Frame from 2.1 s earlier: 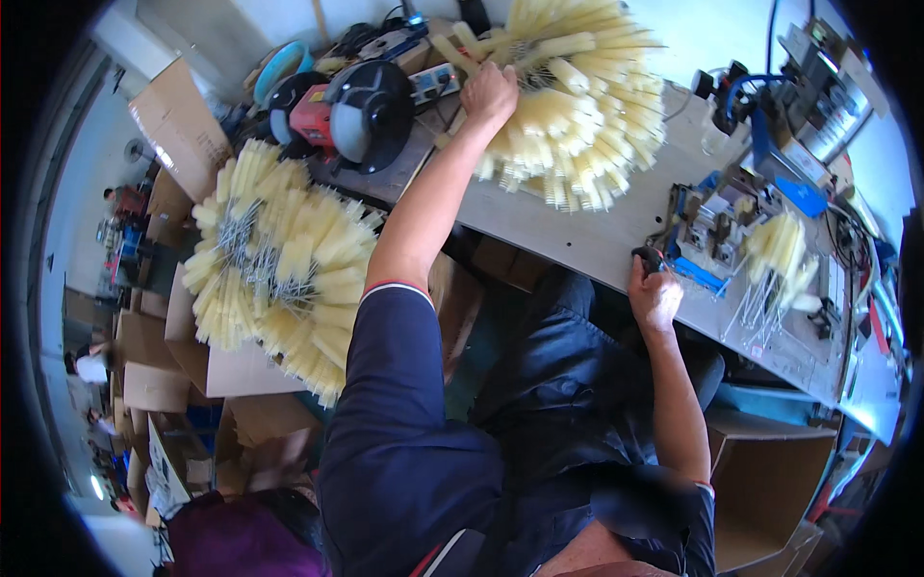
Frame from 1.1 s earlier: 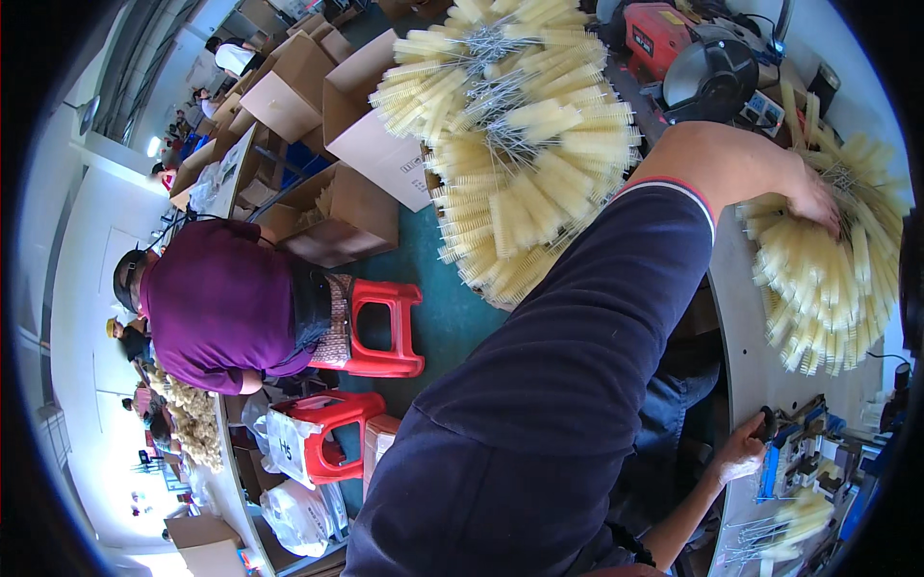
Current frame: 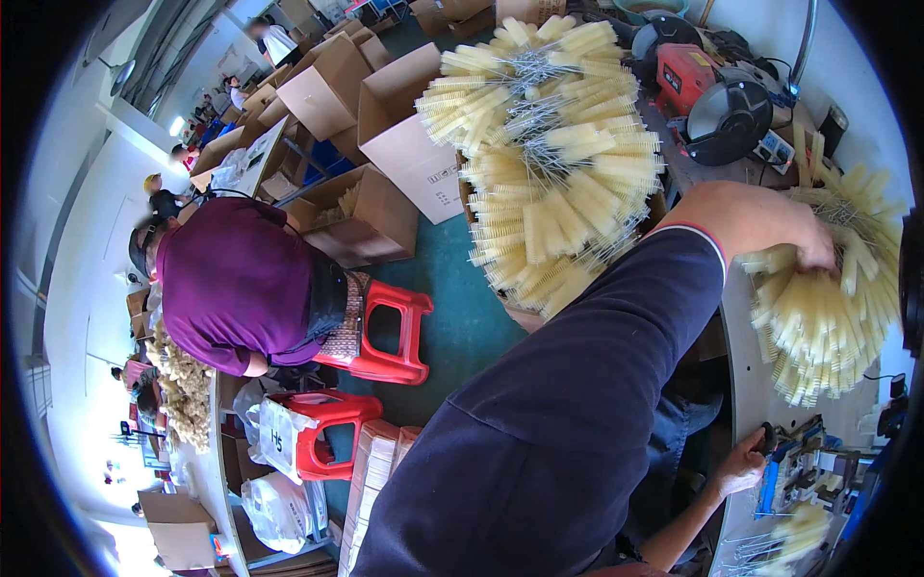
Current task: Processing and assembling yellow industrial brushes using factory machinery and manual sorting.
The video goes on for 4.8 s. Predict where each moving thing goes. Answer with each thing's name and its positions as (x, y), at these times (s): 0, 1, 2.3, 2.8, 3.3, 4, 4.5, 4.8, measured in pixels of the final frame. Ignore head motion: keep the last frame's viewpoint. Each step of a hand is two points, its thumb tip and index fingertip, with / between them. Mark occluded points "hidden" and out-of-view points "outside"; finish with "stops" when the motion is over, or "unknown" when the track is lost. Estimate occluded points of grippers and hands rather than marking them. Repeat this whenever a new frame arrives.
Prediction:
large bundle of yellow brushes: (808, 306) hidden (851, 322) (847, 316) (836, 278) (880, 241) (902, 276) (886, 266)
black-handled hand tool: (767, 437) (769, 444) (768, 438) (768, 441) (757, 437) (757, 438) (820, 340) hidden
right hand: (762, 427)/(748, 454) (762, 431)/(748, 460) (763, 428)/(749, 453) (760, 430)/(753, 444) (755, 431)/(761, 432) (755, 432)/(756, 437) (809, 341)/(828, 331) (828, 285)/(839, 274)

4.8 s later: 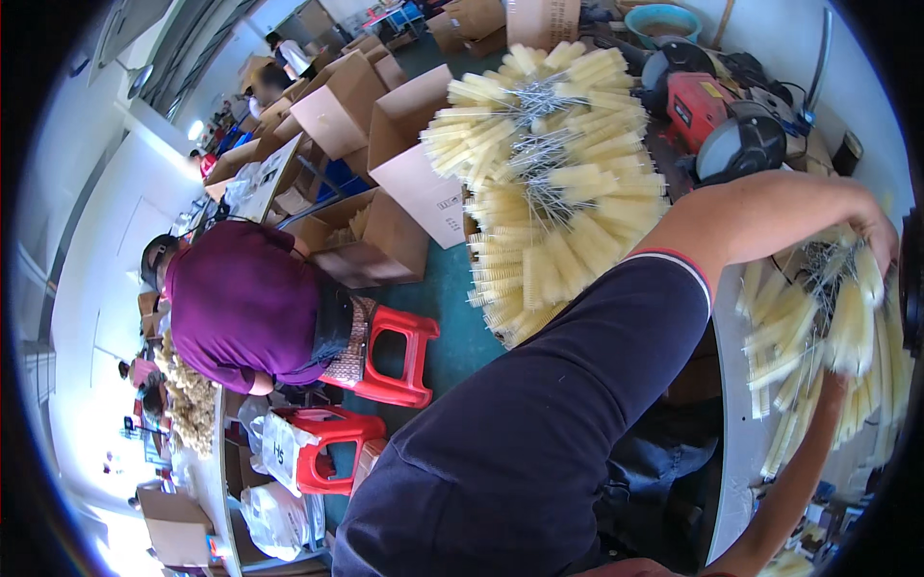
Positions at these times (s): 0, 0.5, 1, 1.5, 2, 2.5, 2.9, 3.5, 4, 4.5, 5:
large bundle of yellow brushes: (895, 310) (883, 317) (891, 322) (888, 330) (885, 306) (879, 297) (884, 306) hidden hidden hidden (892, 342)
black-handled hand tool: hidden hidden hidden hidden hidden hidden hidden (840, 391) (871, 408) (868, 428) (844, 446)
small bunch of yellow brushes: hidden hidden hidden hidden hidden hidden hidden (861, 453) (859, 478) hidden (815, 526)
left hand: (873, 297)/(871, 292) (857, 317)/(854, 312) (851, 329)/(849, 320) (843, 337)/(847, 319) (859, 287)/(859, 269) (873, 259)/(865, 243) (881, 264)/(873, 243) (890, 347)/(890, 311) (872, 366)/(879, 333) (863, 421)/(880, 375) (865, 416)/(872, 397)
right hand: (834, 330)/(847, 318) (847, 326)/(852, 312) (849, 345)/(852, 325) (850, 344)/(848, 331) (863, 321)/(861, 312) (853, 342)/(854, 333) (853, 362)/(852, 355) (826, 367)/(844, 353) (853, 407)/(848, 386) (850, 430)/(846, 418) (827, 462)/(825, 458)

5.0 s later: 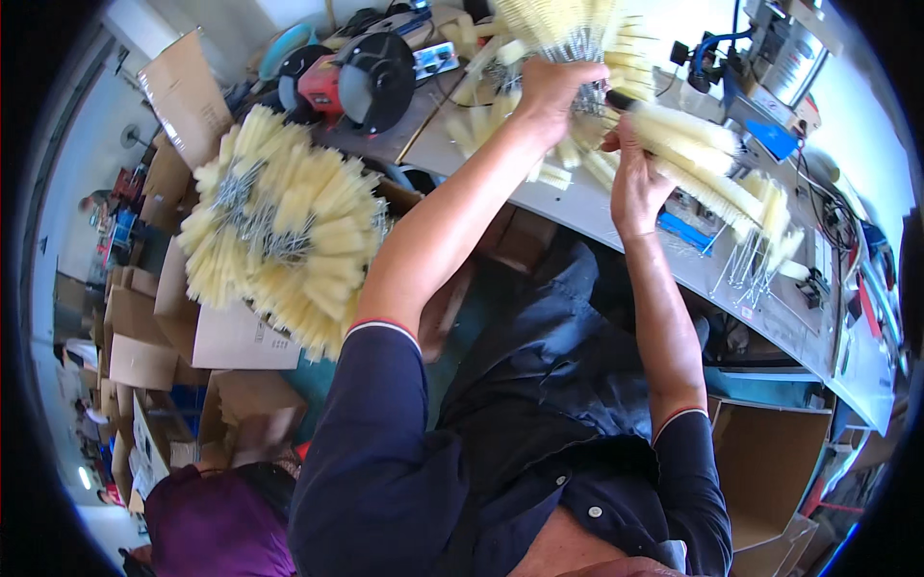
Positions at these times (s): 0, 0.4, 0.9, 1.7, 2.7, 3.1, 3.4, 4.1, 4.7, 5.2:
large bundle of yellow brushes: (563, 22) (585, 30) (577, 16) (592, 20) outside (519, 11) (487, 40) (564, 78) (602, 89) (608, 104)
black-handled hand tool: (621, 101) (635, 107) (607, 81) hidden (598, 120) (643, 112) (594, 155) (632, 138) hidden hidden
small bunch of yellow brushes: (690, 151) (707, 157) (676, 85) hidden hidden hidden hidden hidden hidden hidden
yellow wire-handled brush: hidden hidden hidden hidden (582, 82) (661, 74) hidden hidden hidden hidden
left hand: (608, 71)/(602, 60) (617, 81)/(614, 73) (601, 74)/(600, 66) (614, 89)/(609, 65) (571, 3)/(569, 1) outside (540, 82)/(533, 70) (579, 142)/(559, 100) (614, 165)/(612, 142) (611, 164)/(603, 143)
right hand: (624, 122)/(623, 126) (642, 123)/(642, 121) (612, 86)/(608, 100) (598, 43)/(619, 74) (584, 117)/(578, 124) (631, 107)/(616, 111) (583, 155)/(581, 171) (613, 136)/(600, 143) (593, 166)/(592, 158) (584, 152)/(592, 144)

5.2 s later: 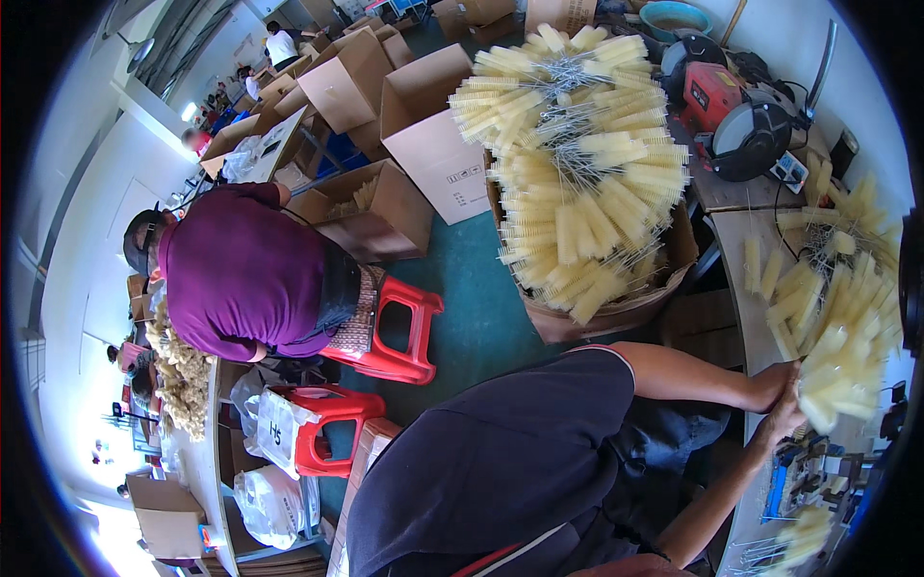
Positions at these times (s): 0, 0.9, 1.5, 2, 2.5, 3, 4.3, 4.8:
large bundle of yellow brushes: (846, 361) (844, 384) (825, 386) (833, 371) (835, 357) (835, 348) (791, 371) (785, 374)
left hand: (806, 398)/(817, 378) (798, 394)/(808, 385) (799, 403)/(820, 382) (801, 400)/(812, 382) (813, 400)/(823, 382) (813, 387)/(824, 375) (743, 439)/(752, 427) (735, 438)/(745, 434)
right hand: (805, 368)/(811, 367) (795, 388)/(805, 379) (788, 392)/(790, 379) (780, 391)/(782, 378) (785, 394)/(798, 389) (788, 389)/(798, 385) (715, 421)/(726, 402) (714, 440)/(707, 415)

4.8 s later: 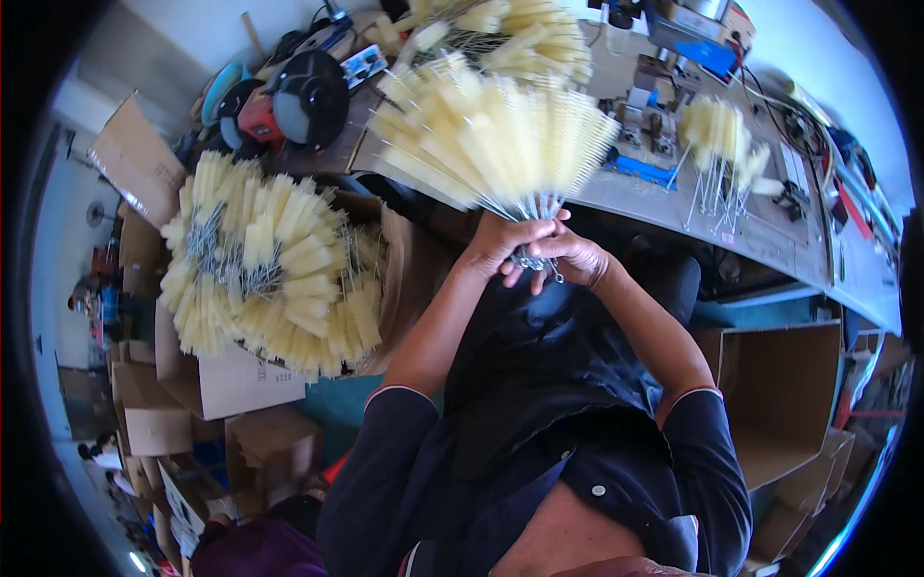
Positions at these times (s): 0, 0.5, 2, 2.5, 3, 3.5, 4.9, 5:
large bundle of yellow brushes: (502, 147) (522, 143) (483, 92) (478, 101) (481, 97) (478, 96) (490, 93) (492, 94)
black-handled hand tool: hidden hidden hidden (620, 127) (613, 151) (558, 244) (551, 177) (551, 176)
yellow wire-handled brush: hidden hidden (634, 135) (642, 127) (575, 158) (518, 268) (567, 166) (565, 168)
left hand: (544, 222)/(552, 205) (569, 243)/(567, 230) (555, 145)/(547, 135) (558, 150)/(549, 138) (553, 150)/(546, 140) (555, 140)/(552, 139) (556, 151)/(553, 141) (554, 151)/(552, 141)
right hand: (537, 245)/(514, 244) (588, 192)/(589, 207) (637, 139)/(632, 151) (664, 117)/(623, 119) (615, 145)/(604, 150) (539, 243)/(539, 255) (572, 172)/(561, 177) (574, 167)/(560, 179)

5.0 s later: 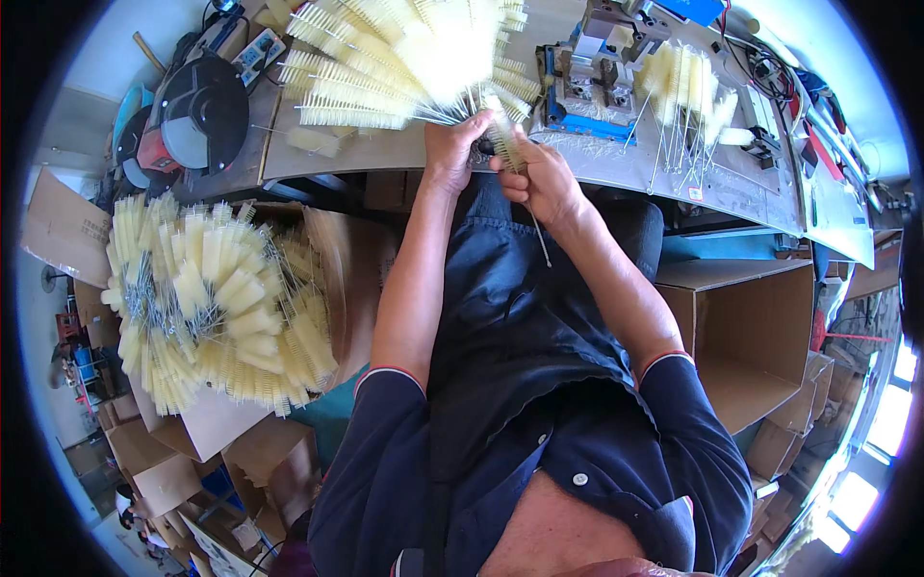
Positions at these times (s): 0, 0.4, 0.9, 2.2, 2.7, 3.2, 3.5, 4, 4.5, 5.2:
large bundle of yellow brushes: (404, 61) (387, 61) (390, 62) (395, 66) (405, 77) (359, 167) (353, 107) (375, 72) (379, 67) (379, 62)
black-handled hand tool: (487, 147) (608, 136) (634, 116) (733, 97) (671, 95) (593, 100) (583, 95) (568, 86) (534, 99) (604, 108)
yellow wire-handled brush: (502, 136) (602, 109) (625, 96) (704, 84) hidden hidden hidden hidden hidden hidden
yellow wire-handled brush: hidden hidden hidden hidden (543, 54) (618, 111) (583, 95) (581, 56) (559, 82) (620, 95)
left hand: (488, 115)/(484, 104) (482, 111)/(475, 100) (480, 110)/(470, 98) (474, 116)/(471, 108) (492, 142)/(495, 124) (485, 221)/(486, 192) (463, 158)/(464, 148) (487, 121)/(477, 105) (484, 119)/(473, 103) (479, 117)/(468, 104)
right hand: (514, 133)/(498, 148) (601, 123)/(591, 156) (622, 104)/(619, 126) (699, 80)/(708, 92) (518, 60)/(511, 95) (620, 105)/(598, 117) (594, 91)/(581, 111) (614, 70)/(563, 71) (565, 85)/(556, 107) (626, 93)/(622, 120)

